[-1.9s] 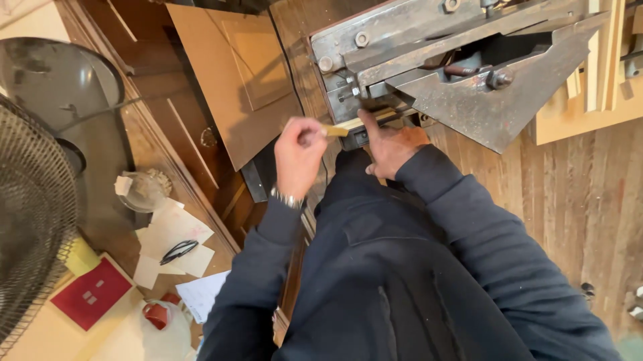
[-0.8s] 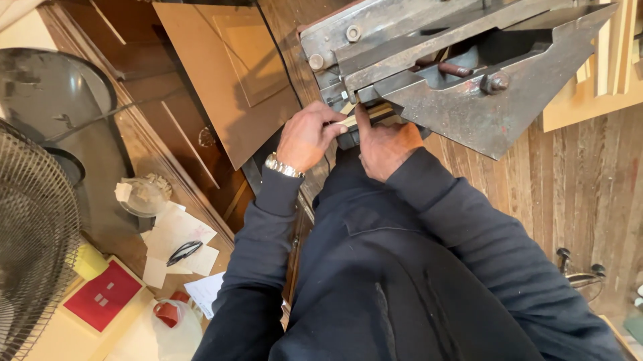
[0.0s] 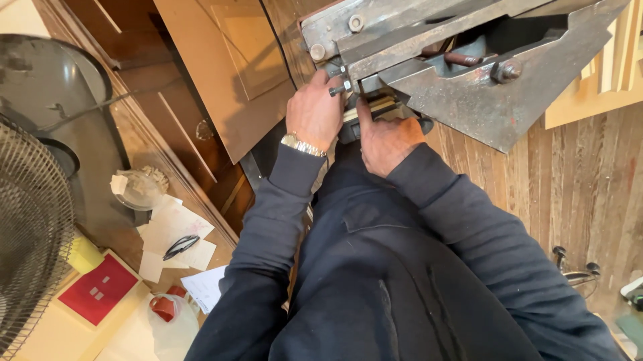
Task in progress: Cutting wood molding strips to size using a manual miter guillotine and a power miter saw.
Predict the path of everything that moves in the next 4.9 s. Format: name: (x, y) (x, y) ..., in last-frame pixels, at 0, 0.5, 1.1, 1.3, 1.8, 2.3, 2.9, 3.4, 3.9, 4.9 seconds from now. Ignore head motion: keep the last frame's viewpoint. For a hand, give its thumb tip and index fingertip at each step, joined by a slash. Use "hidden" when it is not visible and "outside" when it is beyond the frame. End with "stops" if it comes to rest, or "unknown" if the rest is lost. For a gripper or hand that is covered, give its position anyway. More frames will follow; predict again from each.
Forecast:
short mitered wood strip: (352, 112) (351, 107) (356, 107) (353, 108) (340, 117) (341, 118) (341, 117) (340, 118) (339, 118) (345, 121)
left hand: (339, 97)/(337, 91) (344, 107)/(345, 101) (341, 119)/(345, 102) (339, 120)/(343, 103) (330, 124)/(338, 107) (330, 125)/(336, 108) (329, 125)/(336, 108) (328, 126)/(336, 108) (321, 125)/(333, 111) (331, 131)/(338, 120)
right hand: (369, 147)/(366, 97) (374, 135)/(369, 95) (375, 139)/(370, 94) (371, 130)/(368, 88) (349, 131)/(344, 111) (351, 127)/(352, 114) (353, 128)/(352, 114) (351, 128)/(349, 114) (352, 126)/(350, 116) (354, 132)/(352, 117)

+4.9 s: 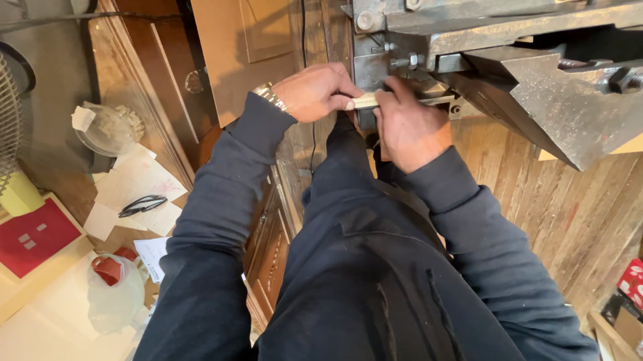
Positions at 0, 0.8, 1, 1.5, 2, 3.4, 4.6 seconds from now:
short mitered wood strip: (370, 99) (361, 102) (352, 107) (362, 101) (363, 104) (372, 105) (362, 105)
left hand: (351, 107)/(360, 97) (345, 99)/(344, 91) (252, 89)/(240, 70) (307, 105)/(303, 103) (292, 107)/(289, 98) (361, 113)/(382, 97) (355, 113)/(387, 97)
right hand: (378, 112)/(380, 96) (362, 137)/(368, 95) (364, 141)/(368, 99) (372, 138)/(376, 104) (375, 140)/(379, 98) stops

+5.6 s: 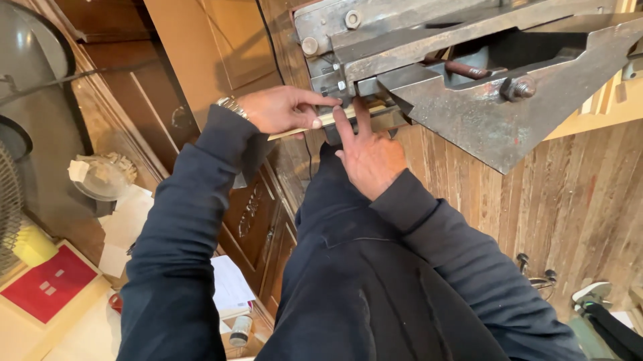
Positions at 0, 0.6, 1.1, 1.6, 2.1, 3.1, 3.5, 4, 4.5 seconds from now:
short mitered wood strip: (323, 120) (323, 120) (336, 116) (338, 114) (336, 112) (340, 115) stops
left hand: (314, 122)/(339, 105) (317, 121)/(344, 107) (305, 130)/(307, 119) (310, 129)/(305, 117) (309, 126)/(303, 114) (310, 131)/(304, 119) (309, 131)/(302, 119) (311, 130)/(301, 118) (308, 133)/(301, 126)
right hand: (338, 154)/(340, 107) (339, 155)/(341, 108) (345, 154)/(347, 107) (350, 151)/(352, 106) (349, 145)/(352, 101) (356, 148)/(356, 104) (360, 148)/(356, 103) (358, 147)/(361, 104) (362, 139)/(357, 107)

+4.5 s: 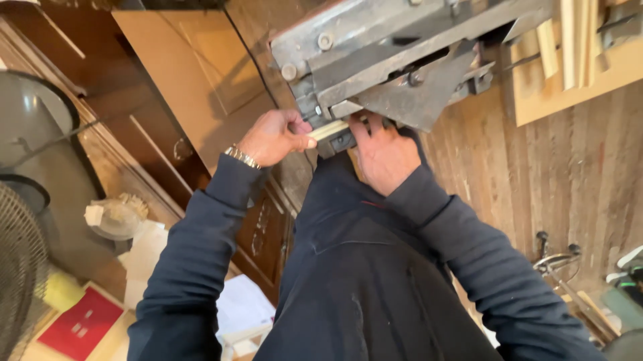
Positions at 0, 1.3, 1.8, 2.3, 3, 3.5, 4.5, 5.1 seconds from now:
short mitered wood strip: (340, 125) (241, 173) (480, 224) (591, 165) (614, 176) (556, 174) hidden outside
short mitered wood strip: hidden hidden hidden (612, 88) (596, 27) (596, 27) (577, 36) (582, 47)
long mitered wood strips: (587, 38) (587, 38) (587, 38) (587, 38) (587, 38) (587, 38) outside (642, 93)
left hand: (312, 142)/(305, 136) (240, 213)/(260, 188) (441, 262)/(454, 237) (548, 200)/(562, 171) (570, 191)/(590, 164) (592, 190)/(599, 179) (584, 44)/(547, 47) (588, 45)/(576, 53)
right hand: (364, 142)/(356, 113) (370, 155)/(366, 154) (476, 234)/(457, 227) (611, 91)/(616, 93) (619, 145)/(597, 153) (576, 194)/(568, 191) (641, 41)/outside outside

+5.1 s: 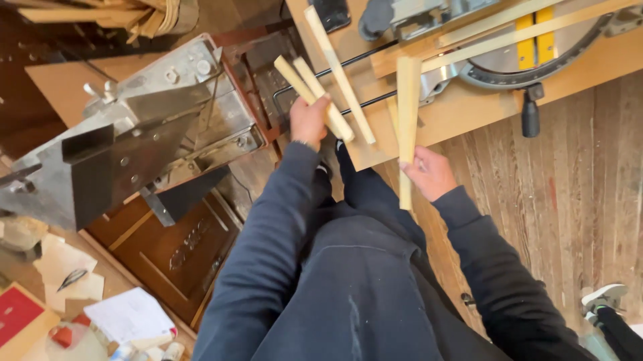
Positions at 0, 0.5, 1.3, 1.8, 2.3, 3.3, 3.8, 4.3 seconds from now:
short mitered wood strip: (413, 105) (430, 134) outside outside hidden hidden hidden hidden
short mitered wood strip: (310, 98) (369, 164) outside outside hidden hidden hidden hidden
short mitered wood strip: (323, 96) (381, 160) outside outside hidden hidden hidden hidden
long mitered wood strips: (406, 132) (401, 141) outside outside outside hidden hidden hidden
left hand: (326, 95)/(326, 100) (388, 175)/(393, 164) outside outside outside outside outside outside
right hand: (403, 164)/(403, 159) (413, 188)/(406, 177) outside outside outside outside outside outside

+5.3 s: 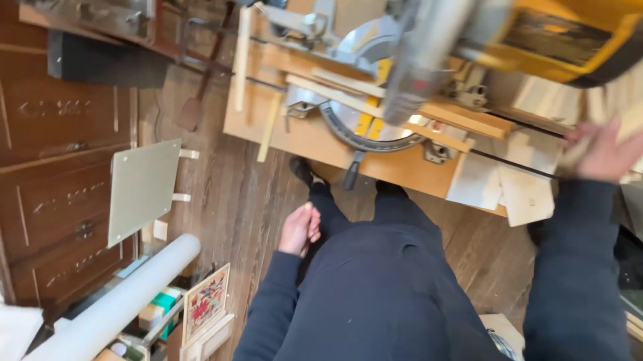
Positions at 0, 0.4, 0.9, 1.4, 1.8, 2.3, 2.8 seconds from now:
small bundle of wood strips: (575, 155) (307, 170) (147, 25) (164, 32) (153, 40) stops
left hand: (309, 205)/(315, 216) (240, 193)/(248, 200) (169, 194)/(179, 198) (166, 188)/(176, 192) (175, 179)/(185, 186) (198, 158)/(197, 174) (248, 176)/(248, 186)
right hand: (609, 127)/(632, 124) (313, 185)/(311, 176) (157, 35)/(176, 41) (180, 46)/(200, 45) (245, 173)/(256, 177) (351, 185)/(357, 187) (503, 110)/(511, 107)

